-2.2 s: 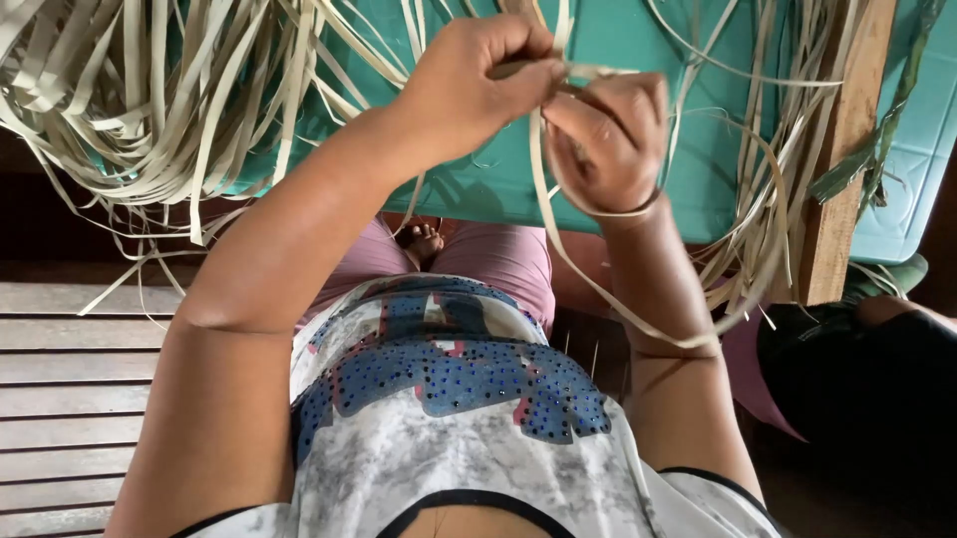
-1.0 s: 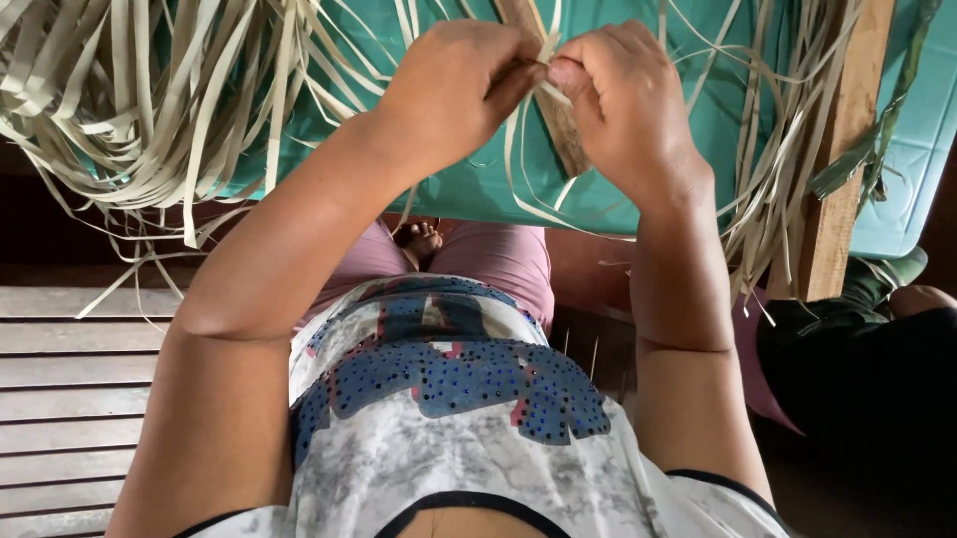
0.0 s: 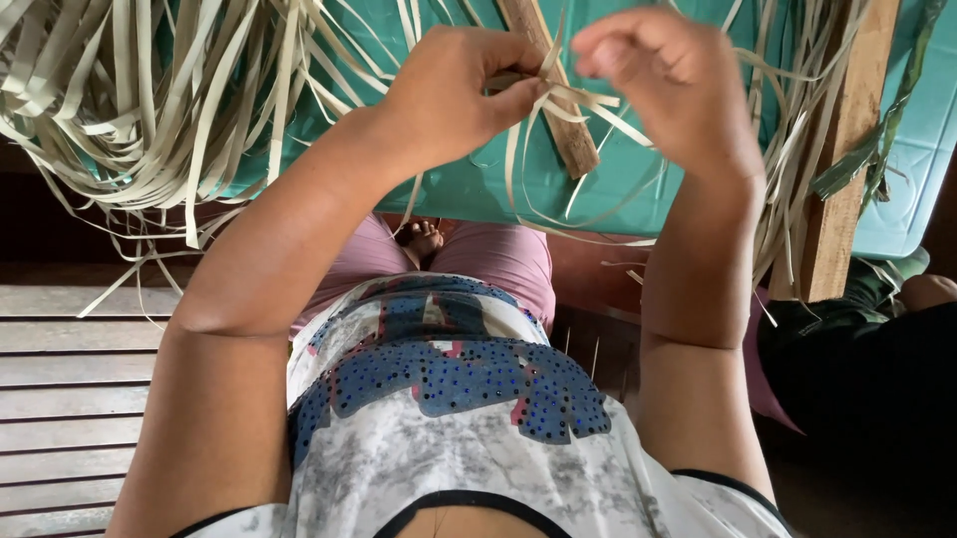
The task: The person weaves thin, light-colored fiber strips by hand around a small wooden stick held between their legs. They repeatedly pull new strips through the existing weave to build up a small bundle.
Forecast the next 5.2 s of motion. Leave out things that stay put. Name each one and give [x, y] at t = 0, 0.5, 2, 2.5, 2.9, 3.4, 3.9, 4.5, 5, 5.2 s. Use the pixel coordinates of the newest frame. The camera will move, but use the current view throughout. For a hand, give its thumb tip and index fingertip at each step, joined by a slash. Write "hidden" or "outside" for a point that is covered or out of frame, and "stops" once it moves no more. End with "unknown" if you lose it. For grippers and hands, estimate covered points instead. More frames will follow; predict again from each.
woven fiber strip bundle: [550, 93] [542, 99] [537, 112] [533, 112] [543, 113] [539, 116] [540, 109] [544, 100] [552, 95] [562, 70]
thin pale fiber strip: hidden hidden hidden hidden hidden hidden hidden [614, 36] [618, 23] [592, 44]
left hand: [536, 85]/[534, 92] [541, 120]/[545, 88] [533, 110]/[516, 127] [527, 109]/[510, 125] [534, 105]/[513, 121] [526, 105]/[516, 119] [530, 102]/[519, 102] [531, 95]/[534, 91] [544, 91]/[541, 92] [548, 71]/[544, 66]
right hand: [596, 49]/[575, 48] [551, 97]/[560, 101] outside/[642, 17] unknown

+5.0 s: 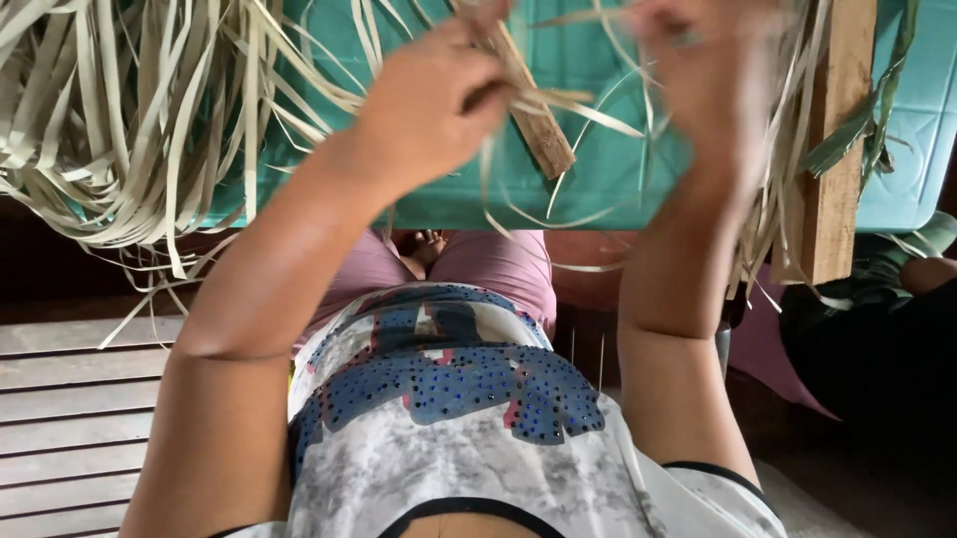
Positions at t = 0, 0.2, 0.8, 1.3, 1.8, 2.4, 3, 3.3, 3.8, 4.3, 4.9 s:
woven fiber strip bundle: [520, 97] [528, 71] [521, 74] [460, 51] [489, 93] [518, 98] [526, 102] [529, 108] [521, 96] [526, 110] [529, 107]
thin pale fiber strip: [580, 18] [554, 42] [577, 39] [738, 22] [435, 79] [467, 80] [497, 71] [486, 86] [481, 89] [489, 91] [459, 123]
left hand: [511, 94]/[511, 94] [514, 73]/[510, 69] [513, 69]/[513, 70] [451, 42]/[435, 73] [495, 85]/[488, 100] [516, 87]/[507, 101] [516, 93]/[521, 91] [522, 101]/[510, 127] [525, 104]/[511, 121] [531, 117]/[522, 125] [530, 117]/[499, 130]
right hand: [642, 22]/[645, 19] [581, 43]/[581, 53] [635, 37]/[628, 42] [757, 16]/[749, 24] [473, 93]/[465, 80] [534, 53]/[511, 73] [542, 80]/[560, 80] [527, 91]/[552, 94] [517, 84]/[534, 79] [545, 93]/[521, 100] [532, 88]/[534, 96]

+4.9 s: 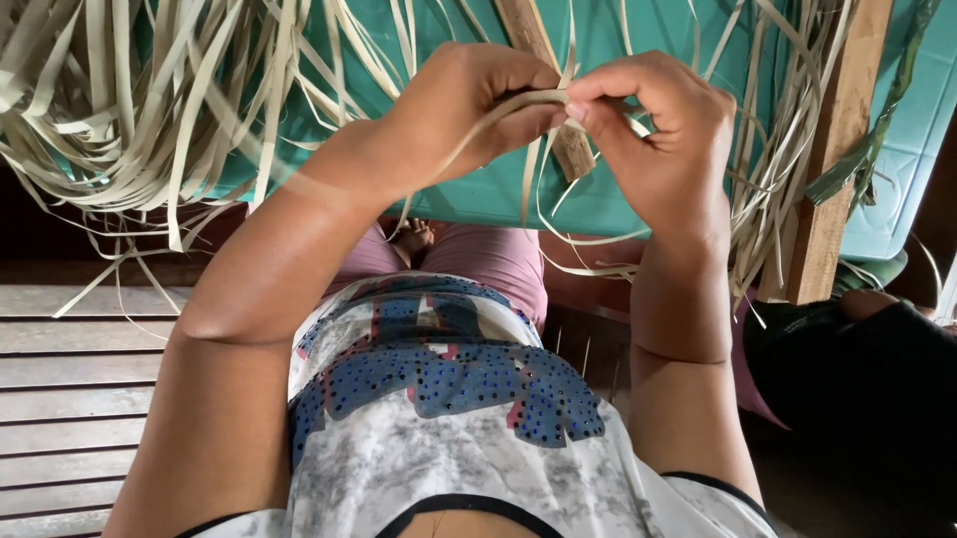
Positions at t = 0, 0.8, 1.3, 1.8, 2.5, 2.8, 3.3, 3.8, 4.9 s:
woven fiber strip bundle: [567, 108] [561, 98] [560, 92] [615, 74] [581, 94] [575, 93] [565, 93] stops
thin pale fiber strip: [493, 115] [452, 121] [408, 49] hidden hidden hidden hidden hidden hidden
left hand: [564, 118]/[531, 127] [561, 119]/[548, 59] [519, 25]/[541, 28] [171, 52]/[190, 25] [575, 110]/[568, 101] [563, 98]/[558, 98] [556, 89]/[553, 93] [561, 88]/[551, 98] [553, 86]/[534, 100]
right hand: [575, 88]/[577, 97] [559, 92]/[564, 89] [574, 86]/[591, 101] [628, 82]/[636, 95] [597, 86]/[604, 93] [588, 85]/[594, 97] [578, 86]/[577, 92] [580, 86]/[580, 94] [635, 77]/[629, 69]

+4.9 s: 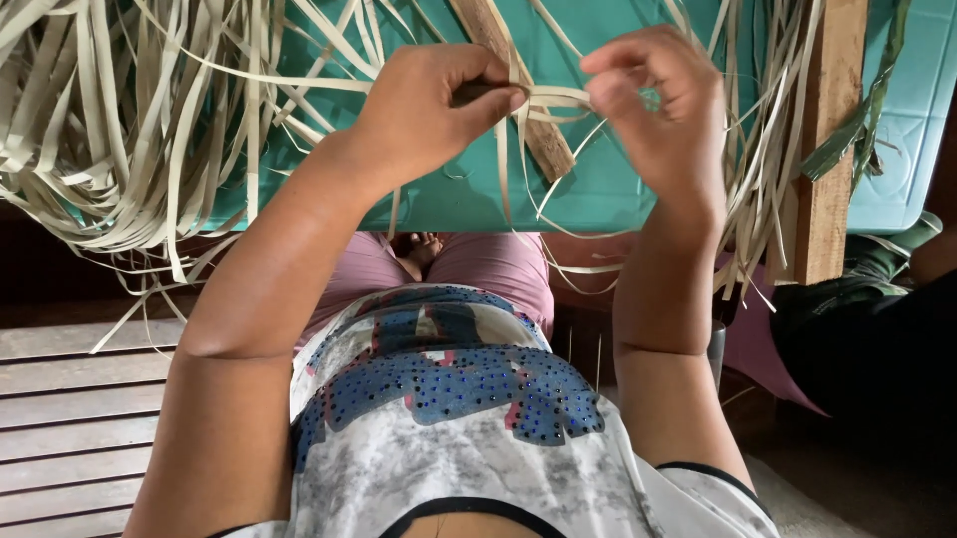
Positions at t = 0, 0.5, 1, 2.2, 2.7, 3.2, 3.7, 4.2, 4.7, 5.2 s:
woven fiber strip bundle: [526, 97] [530, 101] [518, 118] [517, 123] [521, 124] [516, 125] [505, 121] [517, 105] [517, 97] [523, 66]
thin pale fiber strip: hidden hidden hidden hidden hidden hidden [657, 31] outside [548, 54] [652, 8]
left hand: [519, 92]/[504, 108] [522, 100]/[496, 114] [509, 111]/[492, 124] [506, 119]/[495, 131] [508, 117]/[474, 138] [502, 119]/[476, 134] [496, 116]/[469, 137] [508, 101]/[498, 109] [504, 93]/[503, 98] [514, 57]/[504, 66]
right hand: [591, 75]/[589, 68] [563, 85]/[566, 66] [564, 69]/[563, 71] outside unknown

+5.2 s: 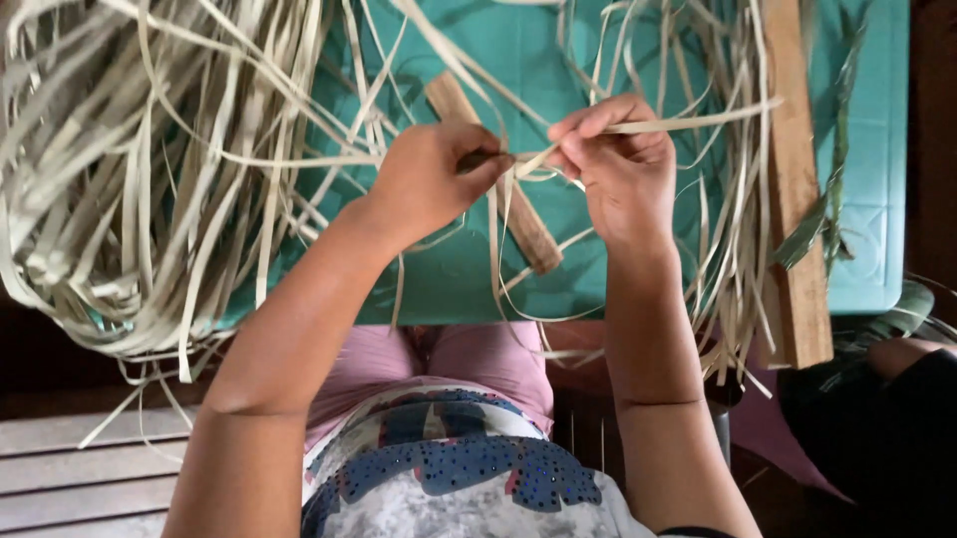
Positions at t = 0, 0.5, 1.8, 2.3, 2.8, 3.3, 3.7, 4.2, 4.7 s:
woven fiber strip bundle: [514, 166] [505, 149] [521, 141] [513, 122] [518, 140] [518, 142] [515, 148] stops
thin pale fiber strip: [628, 129] [622, 93] [612, 150] [563, 109] [547, 131] hidden hidden hidden hidden
left hand: [506, 159]/[497, 165] [506, 144]/[503, 155] [514, 137]/[508, 162] [501, 117]/[492, 139] [506, 132]/[504, 142] [503, 136]/[502, 149] [488, 139]/[512, 148] [510, 142]/[507, 155] [496, 149]/[505, 150]
right hand: [568, 135]/[585, 135] [559, 115]/[558, 109] [529, 127]/[552, 116] [593, 164]/[631, 200] [561, 124]/[556, 109] [557, 127]/[550, 108] [524, 146]/[539, 149] [518, 150]/[538, 153] [524, 146]/[539, 159]

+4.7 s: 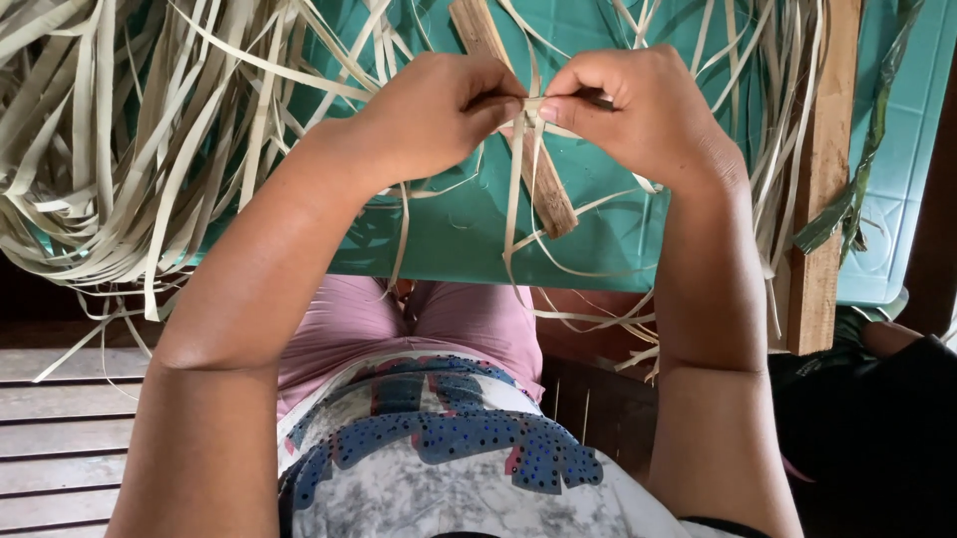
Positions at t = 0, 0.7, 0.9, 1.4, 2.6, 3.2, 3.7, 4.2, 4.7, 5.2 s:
woven fiber strip bundle: [532, 109] [526, 115] [527, 115] [519, 111] [529, 118] [529, 115] [525, 110] [522, 107] [510, 110] [512, 99]
left hand: [510, 106]/[518, 109] [509, 107]/[516, 116] [508, 113]/[519, 122] [504, 103]/[506, 117] [530, 107]/[526, 122] [515, 114]/[503, 127] [513, 109]/[510, 123] [504, 106]/[512, 121] [519, 100]/[514, 112] [508, 90]/[507, 100]
right hand: [542, 105]/[556, 120] [537, 109]/[546, 114] [542, 111]/[549, 108] [532, 116]/[531, 111] [531, 99]/[544, 95] [541, 115]/[548, 115] [537, 109]/[544, 118] [531, 73]/[569, 99] [503, 155]/[511, 152] [539, 165]/[499, 160]

